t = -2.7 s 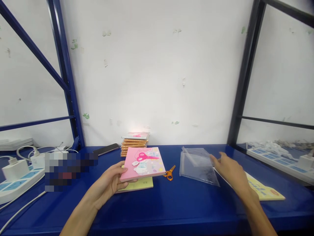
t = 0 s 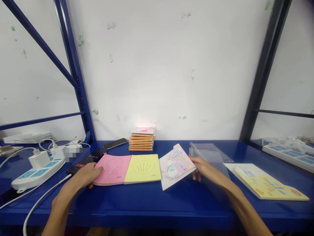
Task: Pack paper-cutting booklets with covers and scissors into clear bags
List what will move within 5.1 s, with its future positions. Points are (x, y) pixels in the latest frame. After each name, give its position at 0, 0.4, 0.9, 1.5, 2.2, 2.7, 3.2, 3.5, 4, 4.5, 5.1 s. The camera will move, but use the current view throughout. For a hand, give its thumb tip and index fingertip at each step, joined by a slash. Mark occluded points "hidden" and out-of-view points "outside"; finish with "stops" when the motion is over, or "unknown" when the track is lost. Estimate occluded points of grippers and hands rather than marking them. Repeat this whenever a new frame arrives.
pink paper-cutting booklet: (113, 169) (117, 168) (125, 167) (125, 167) (125, 167) (125, 167) (125, 167) (123, 167) (127, 166) (126, 165) (125, 166)
pink bunny cover: (177, 167) (181, 168) (192, 170) stops
left hand: (104, 170)/(100, 171) (109, 168)/(106, 170) (112, 165)/(108, 168) (117, 149)/(109, 145) (118, 156)/(116, 156) unknown
right hand: (188, 165)/(180, 165) (189, 165)/(186, 167) (218, 152)/(208, 146) (214, 147)/(212, 140) (212, 149)/(208, 145) (211, 148)/(206, 145) (211, 149)/(206, 145) (211, 149)/(206, 146) (210, 150)/(206, 146) (210, 150)/(205, 146) (204, 148)/(206, 161)

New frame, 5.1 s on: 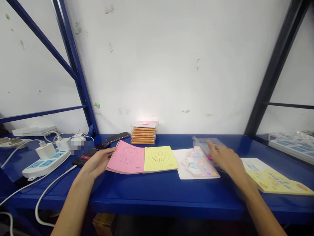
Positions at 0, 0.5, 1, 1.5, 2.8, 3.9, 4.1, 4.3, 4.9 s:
pink paper-cutting booklet: (127, 158) (125, 158) (141, 150) (155, 156) (181, 165) (158, 150) (157, 150) (154, 149) (155, 150)
pink bunny cover: (196, 163) (197, 160) (193, 150) (184, 160) (195, 171) (168, 153) (167, 152) stops
clear plastic bag: (205, 148) (205, 148) (205, 148) (205, 148) (205, 148) (209, 157) (207, 148) (209, 136) (192, 143)
left hand: (120, 150)/(123, 149) (120, 157)/(120, 144) (136, 154)/(131, 135) (150, 152)/(140, 138) (185, 173)/(172, 152) (160, 152)/(148, 140) (159, 151)/(147, 139) stops
right hand: (207, 142)/(209, 154) (201, 148)/(209, 158) (203, 136)/(207, 150) (190, 140)/(186, 152) (199, 164)/(192, 146) (221, 155)/(228, 162) (219, 142)/(224, 150) (221, 133)/(226, 141) (207, 145)/(214, 153)

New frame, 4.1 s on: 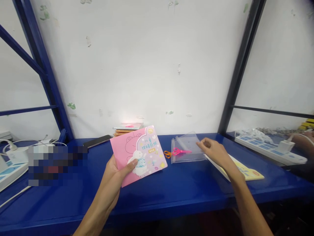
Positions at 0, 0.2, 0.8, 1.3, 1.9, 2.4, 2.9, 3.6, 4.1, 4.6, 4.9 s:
pink paper-cutting booklet: (137, 155) (134, 154) (134, 155) (122, 149) (126, 151) (128, 154) (128, 157) (129, 158) (130, 159) (126, 148) (145, 183)
pink bunny cover: (148, 155) (145, 155) (146, 155) (135, 148) (139, 151) (140, 156) (140, 160) (141, 161) (141, 163) (138, 151) (147, 172)
clear plastic bag: (188, 148) (189, 137) (172, 144) (176, 145) (173, 149) (177, 148) (176, 148) (176, 150) (173, 152) (169, 142) (168, 161)
left hand: (140, 156)/(129, 143) (138, 155)/(127, 143) (138, 155)/(126, 142) (127, 151)/(116, 139) (128, 153)/(120, 138) (128, 160)/(124, 142) (128, 161)/(127, 146) (128, 164)/(128, 147) (128, 166)/(128, 148) (125, 154)/(119, 143) (127, 172)/(131, 169)
right hand: (197, 142)/(201, 149) (198, 133)/(202, 140) (184, 146)/(190, 154) (196, 137)/(199, 148) (180, 141)/(176, 141) (187, 137)/(180, 137) (188, 136)/(183, 135) (184, 136)/(181, 136) (181, 137)/(177, 135) (175, 142)/(183, 128) (169, 163)/(155, 156)

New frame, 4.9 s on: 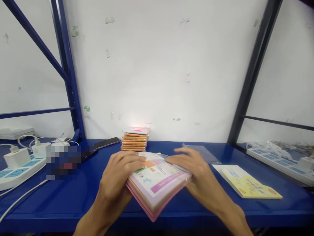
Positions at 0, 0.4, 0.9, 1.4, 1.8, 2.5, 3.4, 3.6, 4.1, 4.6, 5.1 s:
pink paper-cutting booklet: (156, 187) (160, 145) (151, 174) (123, 168) (152, 173) (153, 174) (154, 174) (153, 176) (156, 174) stops
pink bunny cover: (158, 176) (161, 163) (150, 187) (122, 177) (150, 184) (152, 183) (153, 187) (153, 187) (152, 186) (155, 183) (155, 182)
pink scissors: hidden hidden hidden (185, 166) (189, 151) (178, 157) (164, 158) (157, 172) (158, 186) (155, 189) (156, 189)
clear plastic bag: (177, 168) (164, 189) (151, 178) (123, 171) (152, 176) (153, 177) (155, 179) (154, 180) (155, 178) (157, 176) (158, 176)
left hand: (139, 174)/(145, 170) (155, 164)/(151, 153) (144, 158)/(139, 153) (118, 149)/(112, 145) (146, 159)/(140, 157) (148, 161)/(144, 158) (151, 163)/(148, 158) (151, 163)/(148, 159) (146, 162)/(147, 159) (147, 161)/(146, 156) (146, 161)/(145, 154)
right hand: (178, 169)/(166, 161) (169, 166)/(162, 162) (170, 172)/(163, 155) (187, 170)/(196, 176) (192, 157)/(192, 160) (168, 164)/(168, 164) (162, 168)/(168, 146) (164, 169)/(161, 162) (169, 165)/(165, 165) (179, 160)/(176, 157) (181, 160)/(179, 163)

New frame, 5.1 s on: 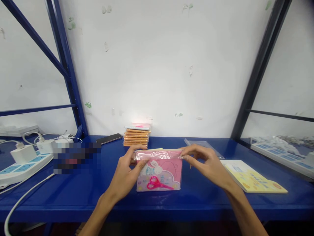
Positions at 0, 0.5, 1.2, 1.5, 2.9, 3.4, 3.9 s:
pink paper-cutting booklet: (159, 168) (160, 168) (156, 175) (152, 160) (143, 123) stops
pink bunny cover: (157, 177) (157, 176) (152, 186) (148, 168) hidden hidden hidden
pink scissors: (158, 184) (158, 184) (153, 196) (151, 177) hidden hidden hidden
clear plastic bag: (159, 170) (160, 171) (155, 179) (151, 164) (143, 123) stops
yellow paper-cutting booklet: (155, 151) (155, 151) (155, 151) hidden (151, 161) stops
left hand: (147, 156)/(146, 150) (148, 161)/(141, 165) (144, 154)/(143, 148) (121, 141)/(129, 138) (133, 151)/(137, 148) (130, 152)/(133, 146) (133, 155)/(136, 147)
right hand: (183, 155)/(181, 158) (181, 156)/(179, 156) (171, 154)/(167, 160) (163, 138)/(165, 148) (157, 153)/(166, 157) unknown

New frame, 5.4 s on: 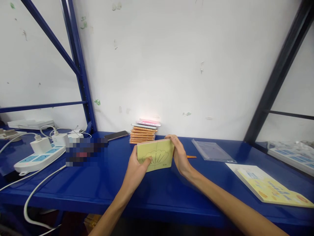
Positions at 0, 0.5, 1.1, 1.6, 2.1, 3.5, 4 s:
yellow paper-cutting booklet: (156, 155) (153, 153) (153, 154) (158, 156) (167, 166) (171, 163) (170, 163)
yellow printed cover: (269, 186) (269, 186) (262, 189) (232, 177) (203, 178) (182, 167) (181, 167)
left hand: (152, 155)/(148, 144) (154, 152)/(149, 147) (154, 152)/(148, 145) (157, 153)/(154, 146) (165, 161)/(163, 150) (174, 164)/(165, 155) (174, 165)/(168, 157)
right hand: (172, 137)/(166, 141) (203, 125)/(200, 125) (278, 192)/(281, 198) (264, 171)/(266, 175) (208, 181)/(217, 177) (188, 166)/(183, 145) unknown

